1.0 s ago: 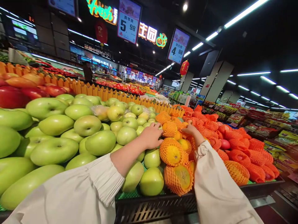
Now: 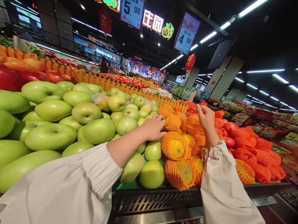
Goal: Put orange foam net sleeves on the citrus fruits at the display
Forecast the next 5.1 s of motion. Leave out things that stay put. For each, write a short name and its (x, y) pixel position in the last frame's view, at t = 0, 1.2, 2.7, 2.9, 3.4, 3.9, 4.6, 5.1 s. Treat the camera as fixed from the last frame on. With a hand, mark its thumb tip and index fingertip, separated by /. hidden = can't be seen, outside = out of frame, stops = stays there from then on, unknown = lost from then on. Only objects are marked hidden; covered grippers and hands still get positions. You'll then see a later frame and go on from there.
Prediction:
orange foam net sleeve: (194, 122) (181, 112) (166, 112) stops
round orange citrus fruit: hidden hidden (179, 130) (179, 130) (179, 130) (179, 130) (184, 126) (194, 110)
left hand: (166, 133)/(164, 129) (166, 114)/(165, 114) (159, 108)/(156, 110) (159, 108)/(156, 110) (159, 108)/(157, 111) (161, 110)/(157, 105) (160, 109)/(156, 101) (157, 110)/(159, 108)
right hand: (196, 106)/(195, 114) (183, 111)/(182, 110) (188, 118)/(188, 114) (189, 117)/(188, 112) (184, 126)/(188, 127) (178, 134)/(184, 133) (179, 127)/(188, 124) (186, 111)/(196, 110)

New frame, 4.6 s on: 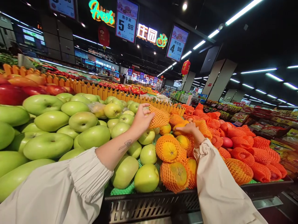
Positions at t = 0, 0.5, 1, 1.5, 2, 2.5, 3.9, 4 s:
round orange citrus fruit: (180, 129) (187, 112) (163, 118) (157, 111) (156, 112) (156, 112) stops
citrus fruit in orange netting: (168, 149) (168, 149) (168, 149) (168, 149) (168, 149) (168, 149) (190, 122) (191, 120)
left hand: (153, 114)/(150, 106) (151, 114)/(153, 112) (170, 126)/(162, 112) (164, 118)/(153, 105) (163, 118)/(153, 105) (163, 117)/(153, 105) (162, 115)/(151, 104) (162, 115)/(151, 104)
right hand: (175, 130)/(185, 127) (179, 114)/(189, 112) (167, 128)/(168, 114) (174, 138)/(178, 128) (173, 130)/(177, 129) (170, 126)/(171, 122) unknown

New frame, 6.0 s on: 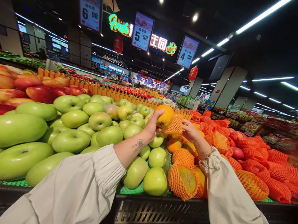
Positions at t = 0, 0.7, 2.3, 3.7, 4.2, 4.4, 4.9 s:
orange foam net sleeve: (175, 124) (176, 125) (180, 124) (166, 115) (180, 121) (185, 116) (189, 120)
round orange citrus fruit: (164, 116) (163, 114) (172, 123) (166, 115) (180, 121) (185, 116) (189, 120)
left hand: (164, 109)/(163, 114) (170, 116)/(157, 106) (178, 128)/(171, 117) (162, 107)/(161, 111) (181, 126)/(174, 110) (181, 130)/(176, 114) (173, 151)/(182, 145)
right hand: (178, 127)/(177, 123) (172, 132)/(171, 121) unknown

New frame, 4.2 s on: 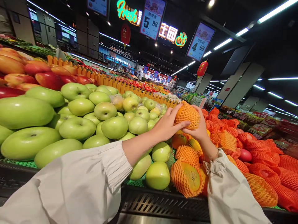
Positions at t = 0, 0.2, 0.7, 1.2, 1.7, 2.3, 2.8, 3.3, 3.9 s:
orange foam net sleeve: (188, 116) (194, 112) (197, 116) (195, 116) (198, 117) hidden hidden hidden hidden
round orange citrus fruit: (188, 116) (194, 112) (197, 116) (195, 116) (198, 117) hidden hidden hidden hidden
yellow-orange citrus fruit: hidden hidden (180, 129) (180, 135) (188, 118) (187, 108) (195, 121) (185, 139) (181, 142)
left hand: (189, 122)/(182, 104) (188, 126)/(184, 109) (177, 147)/(187, 142) (177, 143)/(180, 138) (182, 124)/(185, 111) (183, 117)/(187, 103) (192, 129)/(197, 115) (187, 144)/(187, 130) (186, 153)/(184, 135)
right hand: (180, 127)/(190, 107) (188, 118)/(196, 108) (199, 112)/(194, 116) (190, 114)/(194, 115) (193, 113)/(195, 116) (178, 144)/(175, 129) (190, 126)/(191, 120) unknown

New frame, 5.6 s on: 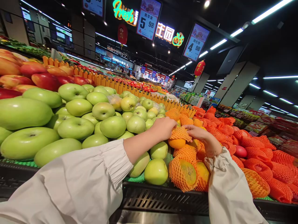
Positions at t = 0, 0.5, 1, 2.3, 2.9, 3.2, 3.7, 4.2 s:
yellow-orange citrus fruit: (177, 140) (181, 140) (185, 145) (185, 122) (186, 124) (186, 125) (187, 128) (178, 112)
orange foam net sleeve: (181, 134) (182, 139) (185, 145) (185, 121) (186, 124) (184, 125) (186, 128) (176, 112)
left hand: (169, 129)/(173, 128) (175, 131)/(180, 130) (180, 134)/(186, 132) (183, 125)/(182, 114) (179, 117)/(177, 112) (173, 116)/(174, 114) (187, 141)/(185, 118) (176, 123)/(173, 103)
right hand: (183, 137)/(182, 135) (181, 135)/(180, 130) (188, 145)/(183, 141) (188, 117)/(181, 116) (189, 126)/(182, 110) (190, 124)/(185, 107) (198, 120)/(180, 112) (184, 122)/(190, 117)

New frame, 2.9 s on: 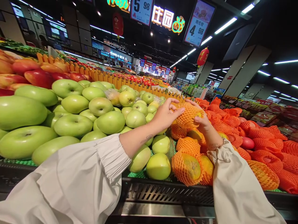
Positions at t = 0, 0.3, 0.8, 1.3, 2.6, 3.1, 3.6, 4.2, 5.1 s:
yellow-orange citrus fruit: (189, 116) (189, 117) (190, 120) (179, 104) (179, 108) (184, 106) hidden hidden hidden
orange foam net sleeve: (189, 116) (187, 118) (189, 120) (178, 104) (179, 108) (184, 106) hidden hidden hidden
small orange citrus fruit: hidden hidden hidden hidden hidden hidden hidden (197, 116) (182, 111)
left hand: (181, 109)/(179, 104) (175, 108)/(176, 107) (190, 134)/(187, 110) (177, 116)/(174, 94) (181, 114)/(182, 99) (182, 115)/(183, 102) (181, 115)/(183, 103) (183, 116)/(184, 106) (186, 121)/(176, 104)
right hand: (192, 118)/(185, 101) (193, 116)/(187, 98) (202, 111)/(181, 103) (187, 114)/(193, 109) unknown

